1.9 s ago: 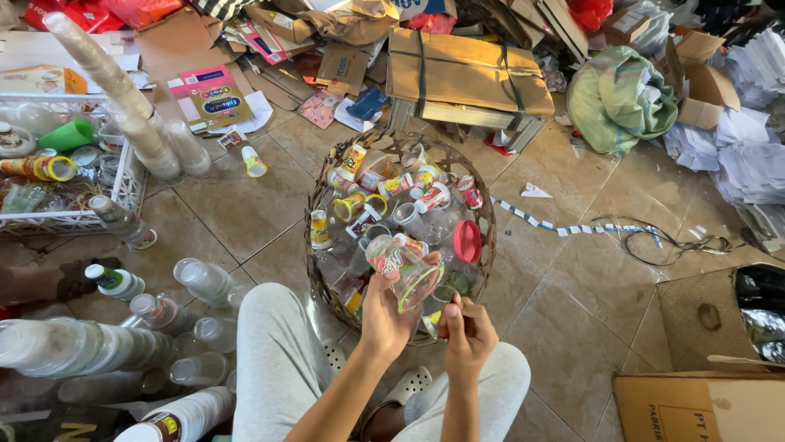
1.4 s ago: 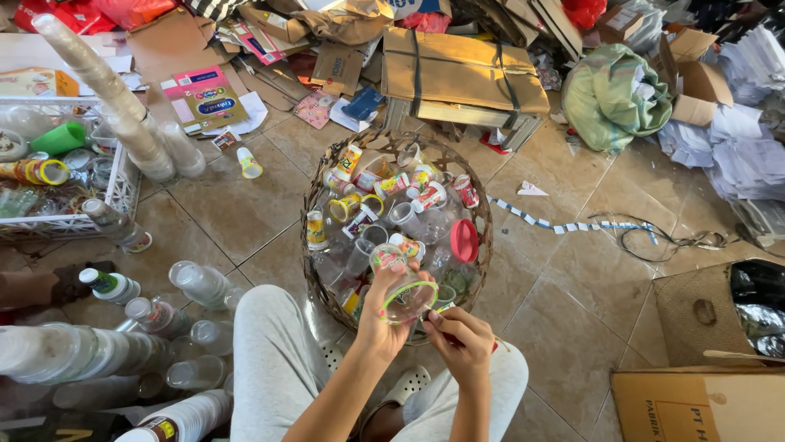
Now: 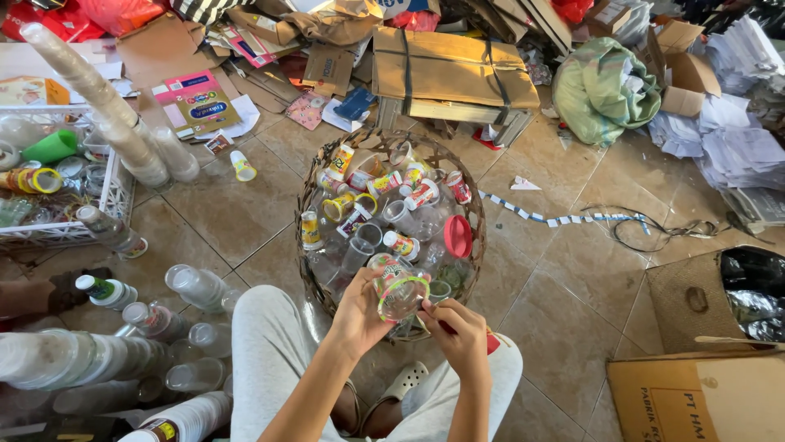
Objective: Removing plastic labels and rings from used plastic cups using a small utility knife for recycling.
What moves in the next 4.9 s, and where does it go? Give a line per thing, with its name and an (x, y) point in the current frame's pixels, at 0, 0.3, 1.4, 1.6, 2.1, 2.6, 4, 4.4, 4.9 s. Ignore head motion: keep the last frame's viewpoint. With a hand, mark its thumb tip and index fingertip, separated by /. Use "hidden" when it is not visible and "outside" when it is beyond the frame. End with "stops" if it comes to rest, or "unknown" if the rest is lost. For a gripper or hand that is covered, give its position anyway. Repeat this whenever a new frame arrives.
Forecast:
clear plastic cup with green and pink label: (396, 286) (392, 282) (380, 304) (364, 296) (354, 294) (358, 294) (411, 303) (407, 303) (403, 305)
red utility knife: (459, 329) (449, 333) (476, 321) (456, 325) (444, 342) (450, 338) (459, 346) hidden hidden
left hand: (379, 273)/(405, 266) (385, 263)/(396, 258) (373, 275)/(377, 276) (357, 268)/(350, 278) (343, 266)/(345, 273) (346, 265)/(348, 271) (446, 309)/(404, 271) (443, 306)/(396, 274) (436, 304)/(393, 271)
right hand: (419, 315)/(430, 319) (410, 323)/(424, 322) (449, 304)/(452, 299) (420, 302)/(422, 302) (408, 318)/(398, 309) (410, 312)/(407, 305) (449, 349)/(455, 349) (443, 346)/(448, 348) (441, 344)/(449, 346)

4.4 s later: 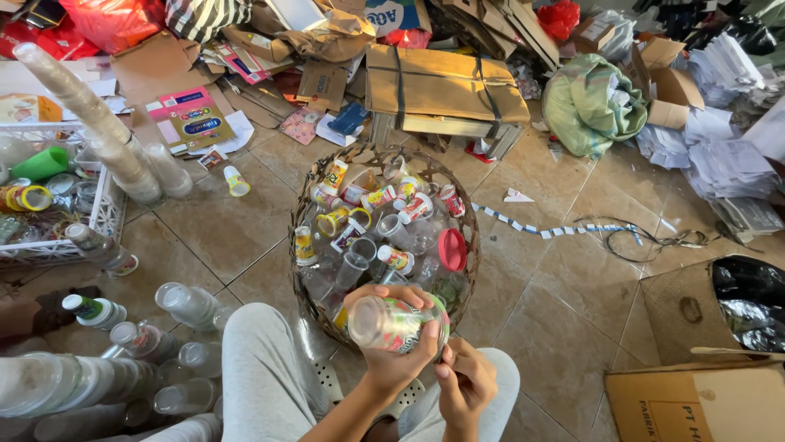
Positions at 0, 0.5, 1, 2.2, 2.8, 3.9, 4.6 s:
clear plastic cup with green and pink label: (397, 324) (393, 325) (393, 324) (399, 326) (408, 337) (387, 314) (381, 319)
left hand: (434, 326)/(385, 295) (427, 324)/(382, 291) (427, 326)/(385, 290) (433, 327)/(390, 294) (444, 341)/(403, 308) (412, 315)/(376, 271) (408, 319)/(368, 281)
right hand: (436, 366)/(441, 366) (434, 364)/(442, 365) (442, 351)/(442, 349) (452, 349)/(449, 354) (468, 352)/(460, 347) (426, 361)/(425, 361) (427, 355)/(424, 356)

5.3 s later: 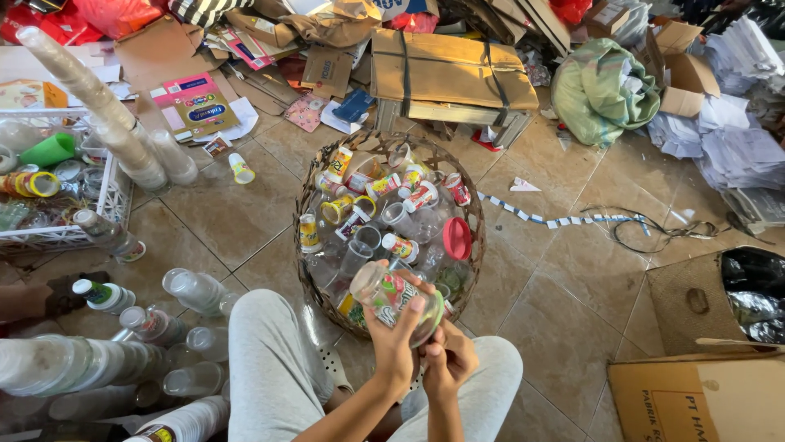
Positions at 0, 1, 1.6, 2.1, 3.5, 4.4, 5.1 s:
clear plastic cup with green and pink label: (396, 300) (401, 298) (397, 295) (401, 290) (406, 309) (390, 298) (359, 278)
left hand: (422, 304)/(384, 261) (432, 304)/(419, 283) (421, 301)/(410, 277) (426, 297)/(412, 269) (437, 311)/(399, 282) (423, 304)/(386, 277) (391, 276)/(354, 254)
right hand: (434, 342)/(432, 348) (438, 329)/(435, 326) (419, 332)/(421, 338) (443, 305)/(435, 309) (454, 330)/(448, 338) (433, 292)/(423, 287) (447, 293)/(435, 275)

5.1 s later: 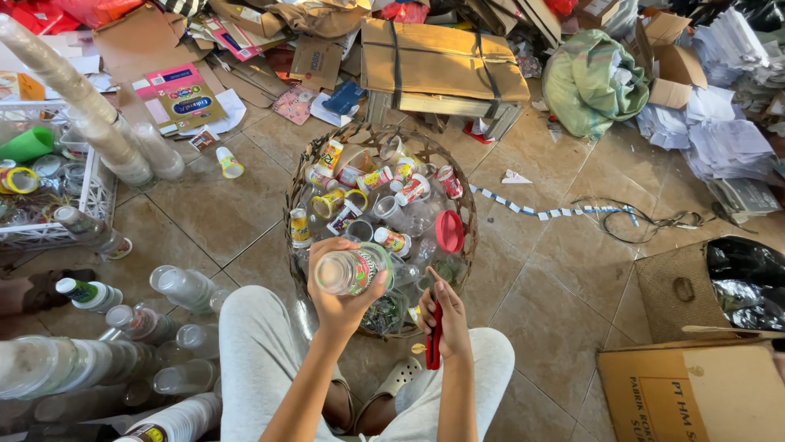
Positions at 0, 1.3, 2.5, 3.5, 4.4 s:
clear plastic cup with green and pink label: (353, 271) (364, 260) (402, 274) (404, 276) (394, 271)
left hand: (386, 268)/(347, 247) (389, 275)/(351, 237) (422, 292)/(393, 248) (423, 294)/(395, 250) (408, 281)/(385, 238)
right hand: (441, 284)/(429, 267) (443, 291)/(445, 292) (430, 304)/(451, 292) (433, 305)/(452, 302) (424, 306)/(446, 299)

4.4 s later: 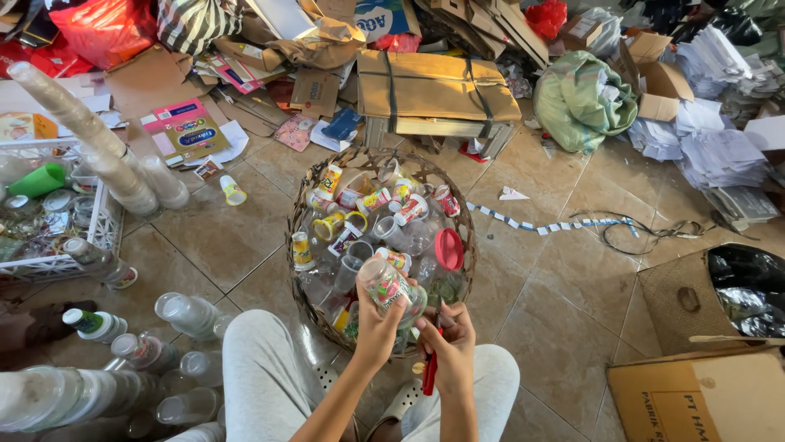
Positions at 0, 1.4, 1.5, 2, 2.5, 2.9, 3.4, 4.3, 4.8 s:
clear plastic cup with green and pink label: (391, 290) (340, 292) (344, 290) (381, 294) (384, 300) stops
red utility knife: (432, 360) (393, 359) (394, 359) (432, 361) (427, 350) stops
left hand: (406, 299)/(382, 258) (363, 304)/(339, 270) (368, 306)/(341, 270) (373, 287)/(391, 279) (382, 285)/(397, 286) stops
right hand: (423, 323)/(445, 315) (384, 316)/(396, 309) (387, 318)/(401, 308) (430, 335)/(431, 328) (401, 347)/(410, 329) (401, 338)/(412, 317) stops

